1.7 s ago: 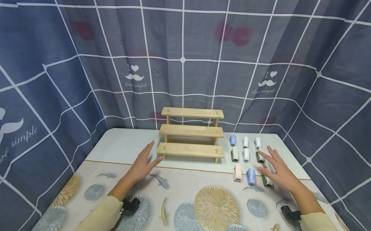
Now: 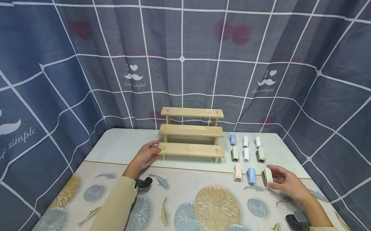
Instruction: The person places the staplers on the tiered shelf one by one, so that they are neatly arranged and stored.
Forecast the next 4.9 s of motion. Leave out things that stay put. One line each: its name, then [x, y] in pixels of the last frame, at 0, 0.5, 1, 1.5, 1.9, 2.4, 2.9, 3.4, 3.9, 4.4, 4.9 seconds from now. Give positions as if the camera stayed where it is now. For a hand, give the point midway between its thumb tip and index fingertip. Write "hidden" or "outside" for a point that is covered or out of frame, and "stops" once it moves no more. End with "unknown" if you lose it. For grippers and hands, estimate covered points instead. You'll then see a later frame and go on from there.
cream mini stapler: [267, 177] [268, 176] [267, 177] [268, 176] [268, 173] [264, 168] [255, 163] [243, 159] [231, 155] [220, 149] [208, 143]
right hand: [267, 177] [268, 178] [268, 178] [268, 177] [268, 173] [264, 168] [255, 164] [243, 160] [231, 155] [218, 149] [206, 143]

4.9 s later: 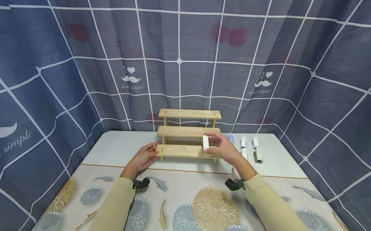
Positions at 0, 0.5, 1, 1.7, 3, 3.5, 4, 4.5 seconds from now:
cream mini stapler: [206, 144] [194, 136] [183, 126] [173, 112] [172, 109] stops
right hand: [204, 144] [192, 137] [181, 127] [171, 113] [170, 108] [170, 108] [175, 110] [188, 121]

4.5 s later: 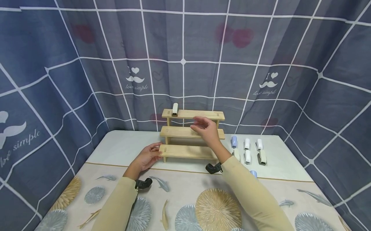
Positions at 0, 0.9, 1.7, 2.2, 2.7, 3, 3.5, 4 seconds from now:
right hand: [191, 122] [218, 144] [244, 165] [250, 172] [252, 178] [252, 179] [251, 180] [250, 173]

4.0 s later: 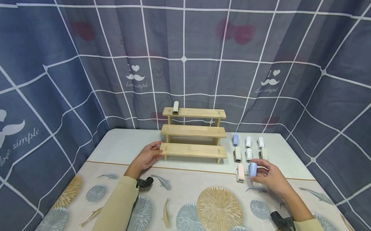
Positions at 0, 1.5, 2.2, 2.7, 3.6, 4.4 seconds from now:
blue mini stapler: [253, 170] [223, 150] [206, 137] [197, 124] [192, 108] [192, 109]
right hand: [252, 171] [221, 150] [205, 137] [194, 123] [189, 108] [191, 107]

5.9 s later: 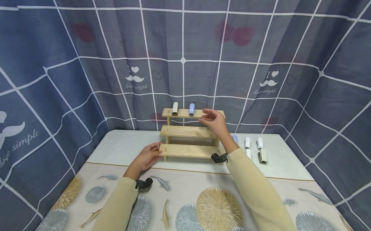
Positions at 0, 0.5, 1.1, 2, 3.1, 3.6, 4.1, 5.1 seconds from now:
pink mini stapler: hidden hidden [240, 175] [240, 175] [239, 173] [239, 173] [238, 172] [230, 163]
right hand: [200, 115] [209, 128] [223, 145] [238, 168] [239, 173] [238, 173] [236, 172] [228, 163]

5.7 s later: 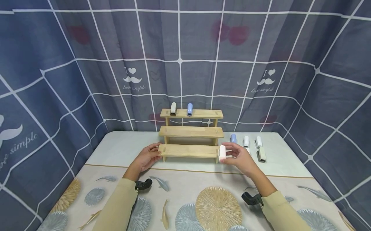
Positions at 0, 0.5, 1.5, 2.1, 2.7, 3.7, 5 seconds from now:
pink mini stapler: [222, 153] [218, 142] [211, 116] [208, 108] stops
right hand: [221, 153] [217, 142] [210, 115] [207, 107] [207, 107] [208, 108] [222, 124]

